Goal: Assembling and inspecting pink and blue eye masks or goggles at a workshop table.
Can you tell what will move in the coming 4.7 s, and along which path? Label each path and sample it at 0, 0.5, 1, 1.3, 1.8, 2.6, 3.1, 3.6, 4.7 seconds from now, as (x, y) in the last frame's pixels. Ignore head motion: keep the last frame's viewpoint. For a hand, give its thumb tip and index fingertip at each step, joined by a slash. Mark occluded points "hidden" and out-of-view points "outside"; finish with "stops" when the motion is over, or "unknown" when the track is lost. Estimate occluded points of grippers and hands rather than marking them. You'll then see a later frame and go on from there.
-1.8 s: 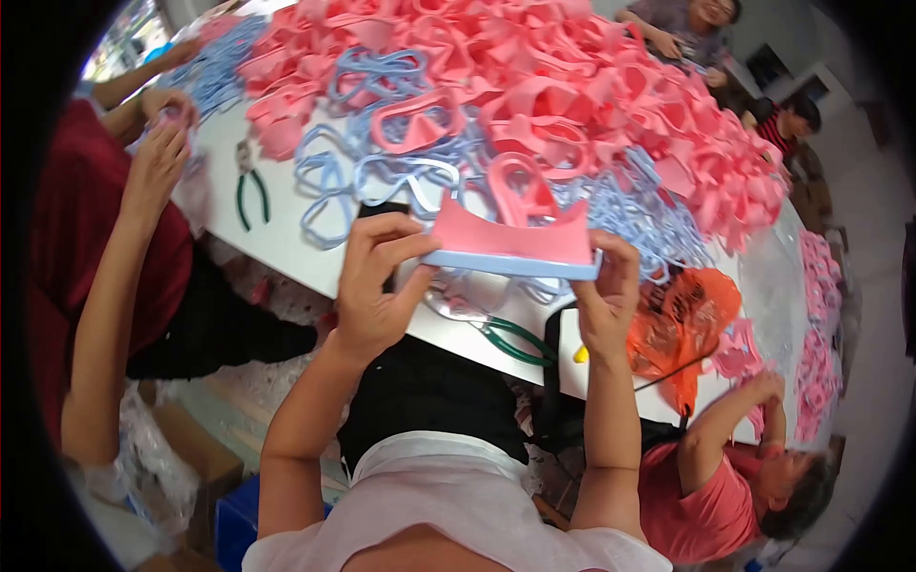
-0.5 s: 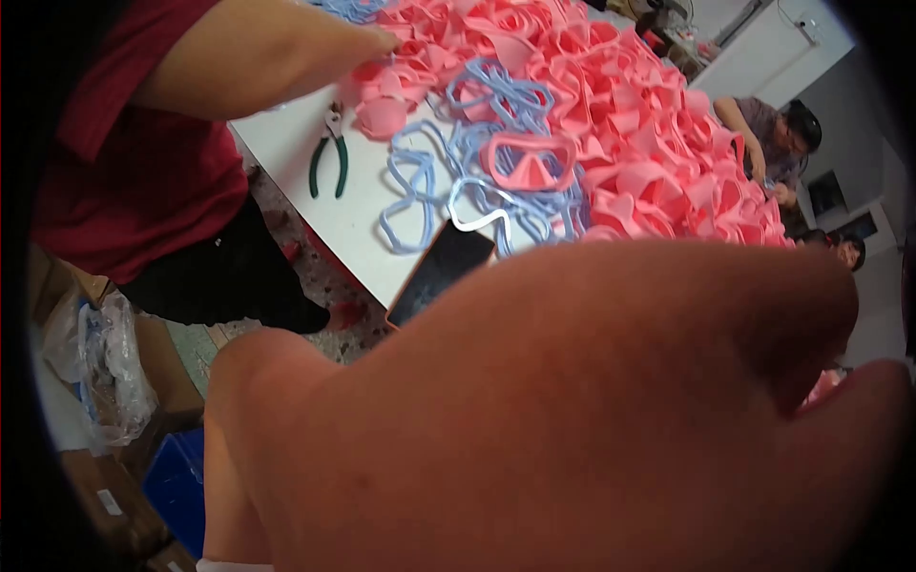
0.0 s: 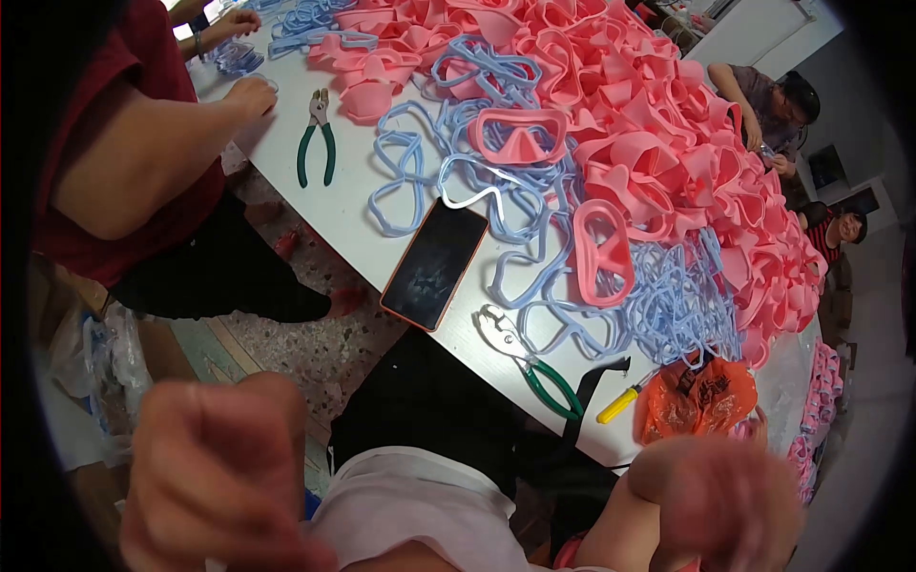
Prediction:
thin light blue goggle frame: (530, 265) (531, 279) (579, 242) (504, 292) (500, 290) (489, 309) (480, 323) (484, 300) (534, 301)
pink silicone goggle skirt: (603, 252) (603, 252) (603, 252) (603, 252) (601, 252) (559, 279) (550, 280) (534, 292) (529, 303)
right hand: (727, 529)/(768, 554) (506, 272)/(524, 274) (663, 260)/(648, 284) (567, 343)/(568, 322) (620, 284)/(636, 276) (577, 306)/(583, 294) (560, 338)/(564, 308) (581, 327)/(588, 319) (567, 334)/(576, 325)

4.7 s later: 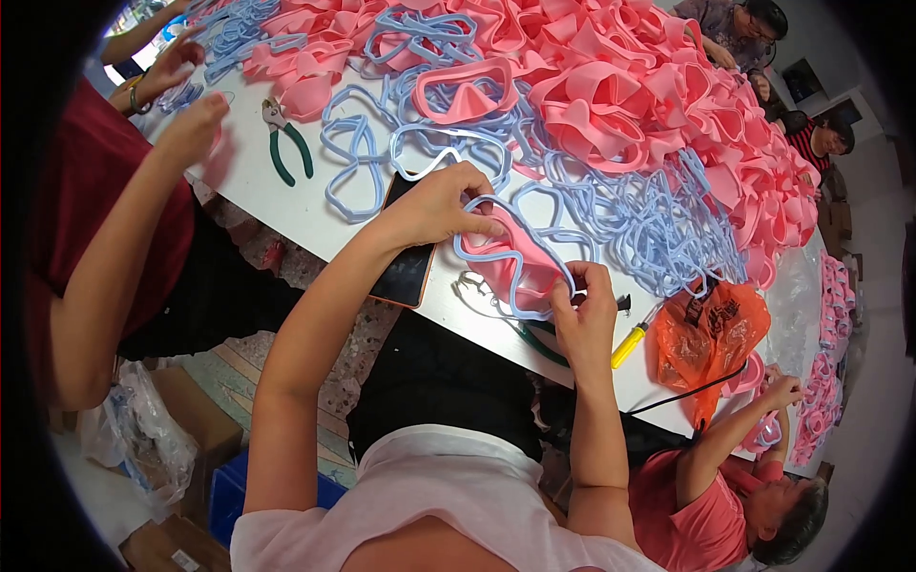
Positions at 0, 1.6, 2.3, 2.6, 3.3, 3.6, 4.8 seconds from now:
thin light blue goggle frame: (515, 255) (530, 253) (529, 270) (531, 268) (533, 283) (531, 292) (571, 304)
pink silicone goggle skirt: (512, 257) (524, 259) (529, 273) (527, 274) (533, 288) (531, 295) (571, 314)
left hand: (494, 235)/(484, 206) (490, 217)/(507, 184) (482, 220)/(499, 200) (470, 225)/(484, 202) (472, 240)/(484, 217) (467, 244)/(481, 223) (503, 258)/(518, 237)
right hand: (559, 282)/(567, 271) (581, 271)/(585, 239) (587, 277)/(613, 235) (584, 283)/(583, 246) (603, 297)/(603, 255) (636, 305)/(594, 268) (606, 396)/(563, 273)

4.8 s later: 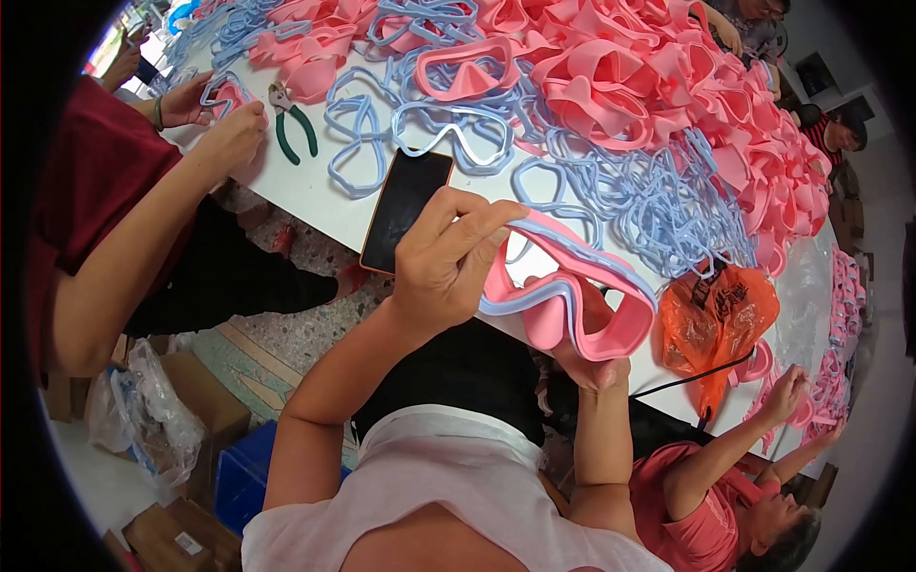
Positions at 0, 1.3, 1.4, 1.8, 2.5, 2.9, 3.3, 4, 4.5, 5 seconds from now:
thin light blue goggle frame: (567, 275) (579, 274) (576, 270) (562, 266) (539, 273) (533, 271) (535, 276) (471, 263) (469, 259) (558, 175)
pink silicone goggle skirt: (567, 285) (579, 287) (576, 282) (563, 279) (536, 285) (530, 284) (530, 286) (467, 275) (464, 272) (551, 189)
left hand: (497, 227)/(511, 206) (514, 227)/(529, 206) (510, 223)/(528, 204) (497, 215)/(512, 196) (481, 233)/(502, 213) (487, 232)/(505, 215) (518, 343)/(523, 218) (448, 300)/(416, 219) (439, 276)/(418, 216) (532, 140)/(508, 155)
right hand: (603, 371)/(561, 247) (569, 352)/(561, 246) (566, 357)/(557, 246) (564, 359)/(555, 243) (576, 267)/(577, 232) (553, 260)/(553, 230) (562, 266)/(566, 238) (677, 224)/(684, 212) (620, 285)/(630, 269) (656, 301)/(666, 290)

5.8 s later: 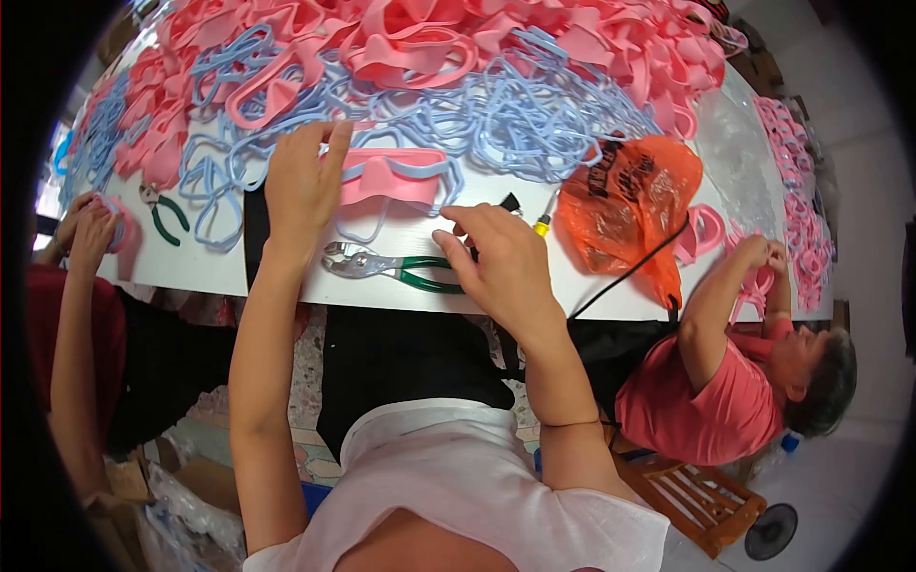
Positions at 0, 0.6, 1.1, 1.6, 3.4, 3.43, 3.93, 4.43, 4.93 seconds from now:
orange plastic bag with black equipment: (628, 204) (628, 204) (640, 209) (642, 202) (633, 211) (631, 212) (629, 210) (633, 212) (684, 220)
left hand: (351, 129)/(338, 134) (444, 282)/(438, 252) (444, 282)/(454, 257) (523, 262)/(547, 232) (587, 252)/(594, 238) (588, 251)/(594, 239) (590, 248)/(591, 238) (562, 296)/(580, 279) (495, 311)/(506, 294)
right hand: (443, 240)/(450, 217) (604, 249)/(614, 234) (629, 219)/(636, 219) (580, 233)/(609, 221) (684, 225)/(691, 201) (681, 220)/(685, 196) (677, 274)/(684, 266) (713, 264)/(713, 261) (797, 234)/(789, 218)

